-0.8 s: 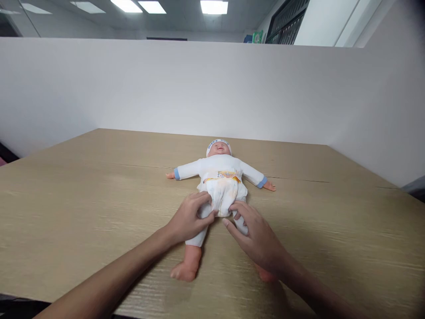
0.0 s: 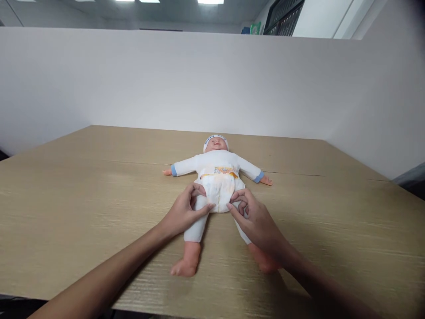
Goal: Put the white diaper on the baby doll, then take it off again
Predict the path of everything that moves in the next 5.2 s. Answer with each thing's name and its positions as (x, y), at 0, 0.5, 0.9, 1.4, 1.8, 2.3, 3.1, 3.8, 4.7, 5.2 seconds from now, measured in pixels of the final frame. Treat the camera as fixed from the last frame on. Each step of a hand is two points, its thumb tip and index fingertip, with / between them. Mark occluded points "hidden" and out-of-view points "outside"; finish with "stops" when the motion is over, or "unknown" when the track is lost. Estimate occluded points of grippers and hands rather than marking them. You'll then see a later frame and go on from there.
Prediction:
baby doll in white clothes: (218, 171) (218, 172) (218, 170) (218, 171) (218, 171) (220, 172) (219, 171) (220, 172) outside outside
white diaper: (218, 190) (219, 191) (218, 189) (219, 190) (219, 191) (220, 190) (219, 188) (222, 192) outside outside
left hand: (214, 205)/(205, 195) (215, 204)/(210, 203) (214, 197)/(212, 196) (213, 198)/(209, 198) (213, 198)/(209, 199) (214, 197)/(207, 199) (192, 178)/(188, 166) (195, 169)/(192, 161) outside unknown
right hand: (230, 205)/(232, 202) (229, 210)/(228, 206) (230, 210)/(226, 204) (232, 201)/(237, 199) (228, 205)/(229, 208) (231, 202)/(233, 204) (251, 178)/(256, 165) (244, 170)/(246, 173) outside outside

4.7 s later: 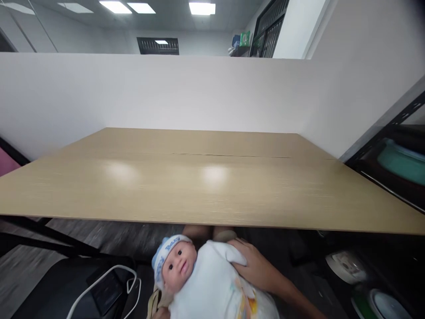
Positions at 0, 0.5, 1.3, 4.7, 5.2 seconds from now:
baby doll in white clothes: (222, 292) (220, 302) (225, 291) (203, 291) (198, 298)
white diaper: (252, 303) outside outside (230, 244) (230, 244)
right hand: (233, 261)/(223, 255) (244, 282)/(237, 289) (239, 274)/(229, 262) (252, 252)/(247, 231) (212, 262)/(208, 254)

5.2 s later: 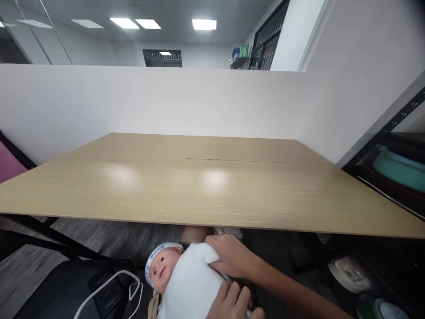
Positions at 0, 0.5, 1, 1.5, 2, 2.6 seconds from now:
baby doll in white clothes: (199, 297) (224, 284) (238, 239) (223, 219) (217, 180) (215, 157)
left hand: (255, 310)/(256, 314) (178, 286)/(171, 250) (201, 222)/(197, 205) (186, 213)/(190, 201) (191, 176)/(186, 173) (193, 155)/(188, 150)
right hand: (213, 262)/(209, 254) (246, 248)/(240, 231) (265, 218)/(264, 213) (261, 216)/(257, 206) (243, 179)/(242, 176) (234, 157)/(237, 155)

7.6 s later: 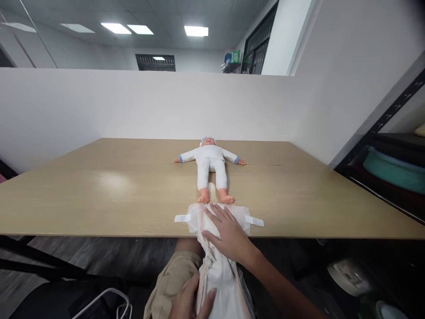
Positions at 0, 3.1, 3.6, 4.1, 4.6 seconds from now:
white diaper: (220, 261) (208, 180) stops
left hand: (211, 292)/(210, 278) (202, 174)/(209, 167) (187, 190)/(201, 179) (187, 188)/(200, 182) (190, 180)/(201, 181)

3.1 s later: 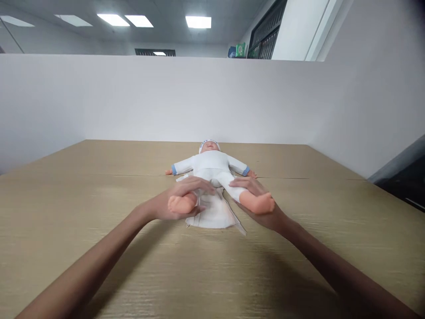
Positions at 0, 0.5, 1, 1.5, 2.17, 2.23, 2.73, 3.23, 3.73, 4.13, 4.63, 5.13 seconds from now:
white diaper: (214, 206) (214, 206) (214, 206) (214, 206) (215, 204) (214, 202) (214, 178) (212, 178) (213, 188) (212, 188) (216, 188) (215, 191)
left hand: (205, 208)/(216, 196) (182, 223)/(204, 208) (183, 219)/(202, 212) (187, 210)/(202, 211) (204, 218)/(203, 210) (202, 213)/(203, 208) (203, 160)/(202, 166) (202, 162)/(204, 167) (195, 165)/(194, 173) (191, 177)/(187, 174) (216, 169)/(216, 168) (232, 186)/(228, 173)

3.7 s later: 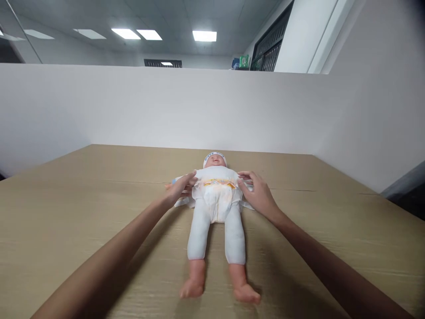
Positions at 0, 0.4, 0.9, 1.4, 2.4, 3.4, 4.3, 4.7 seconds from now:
left hand: (200, 174)/(199, 182) (195, 186)/(191, 183) (221, 180)/(221, 178) (238, 198)/(233, 183) (217, 185)/(216, 175) (188, 184)/(184, 193) (200, 181)/(198, 185) (214, 226)/(210, 230)
right hand: (236, 181)/(236, 176) (240, 202)/(235, 188) (248, 201)/(255, 204) (251, 193)/(260, 204) (234, 203)/(228, 184) (200, 190)/(208, 188) (216, 183)/(215, 184) (223, 236)/(223, 236)

